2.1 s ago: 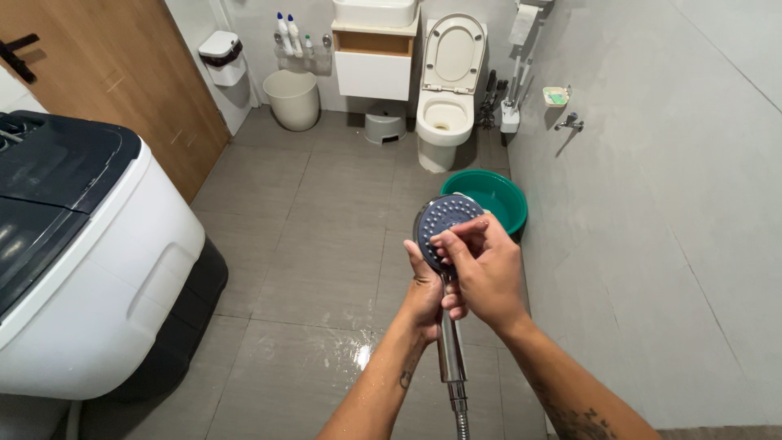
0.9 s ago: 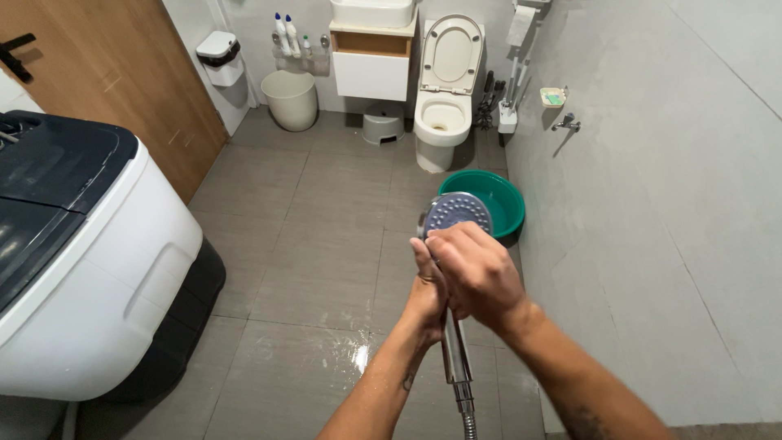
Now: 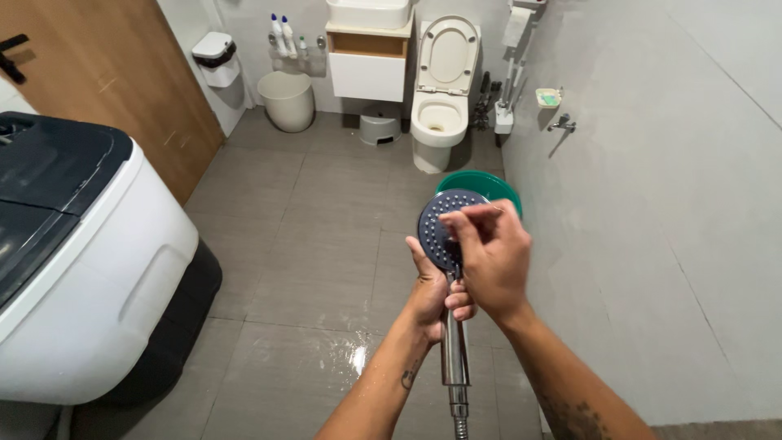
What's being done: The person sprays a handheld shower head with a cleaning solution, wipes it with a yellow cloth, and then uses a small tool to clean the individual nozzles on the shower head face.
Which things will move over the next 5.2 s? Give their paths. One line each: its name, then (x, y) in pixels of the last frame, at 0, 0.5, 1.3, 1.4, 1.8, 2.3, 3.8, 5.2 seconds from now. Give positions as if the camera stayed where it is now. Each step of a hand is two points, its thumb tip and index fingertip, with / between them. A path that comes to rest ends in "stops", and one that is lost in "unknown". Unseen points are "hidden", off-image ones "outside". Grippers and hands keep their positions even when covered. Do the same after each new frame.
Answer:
right hand: (456, 215)/(468, 218) (451, 220)/(458, 222) (452, 232)/(464, 230) (467, 226)/(477, 227) (458, 212)/(467, 215) (440, 247)/(443, 235) (456, 215)/(463, 218) (461, 202)/(468, 207)

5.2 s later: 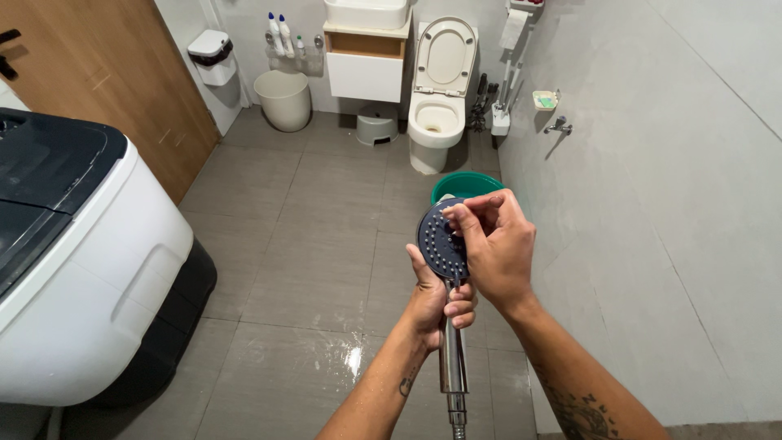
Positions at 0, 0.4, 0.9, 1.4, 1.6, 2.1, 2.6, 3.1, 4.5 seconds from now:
right hand: (461, 203)/(468, 208) (445, 227)/(444, 222) (458, 208)/(467, 211) (466, 200)/(476, 203) (466, 197)/(476, 200) (450, 211)/(453, 210) (470, 206)/(478, 207) (473, 199)/(482, 205) (474, 199)/(483, 204)

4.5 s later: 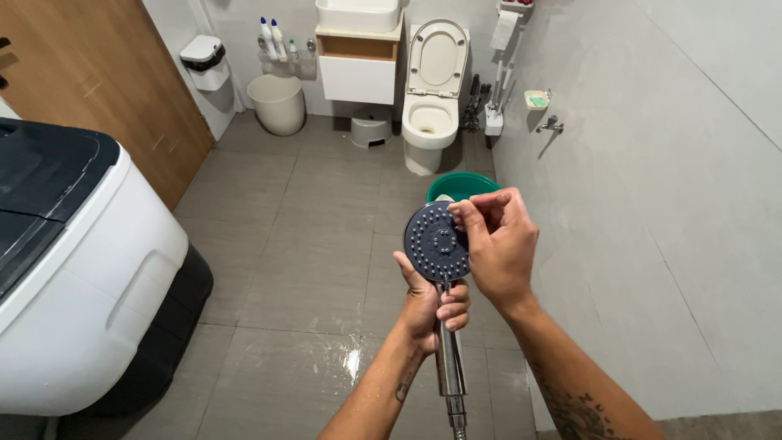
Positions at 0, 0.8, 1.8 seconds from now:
right hand: (466, 200)/(475, 206) (463, 214)/(459, 208) (473, 199)/(481, 203)

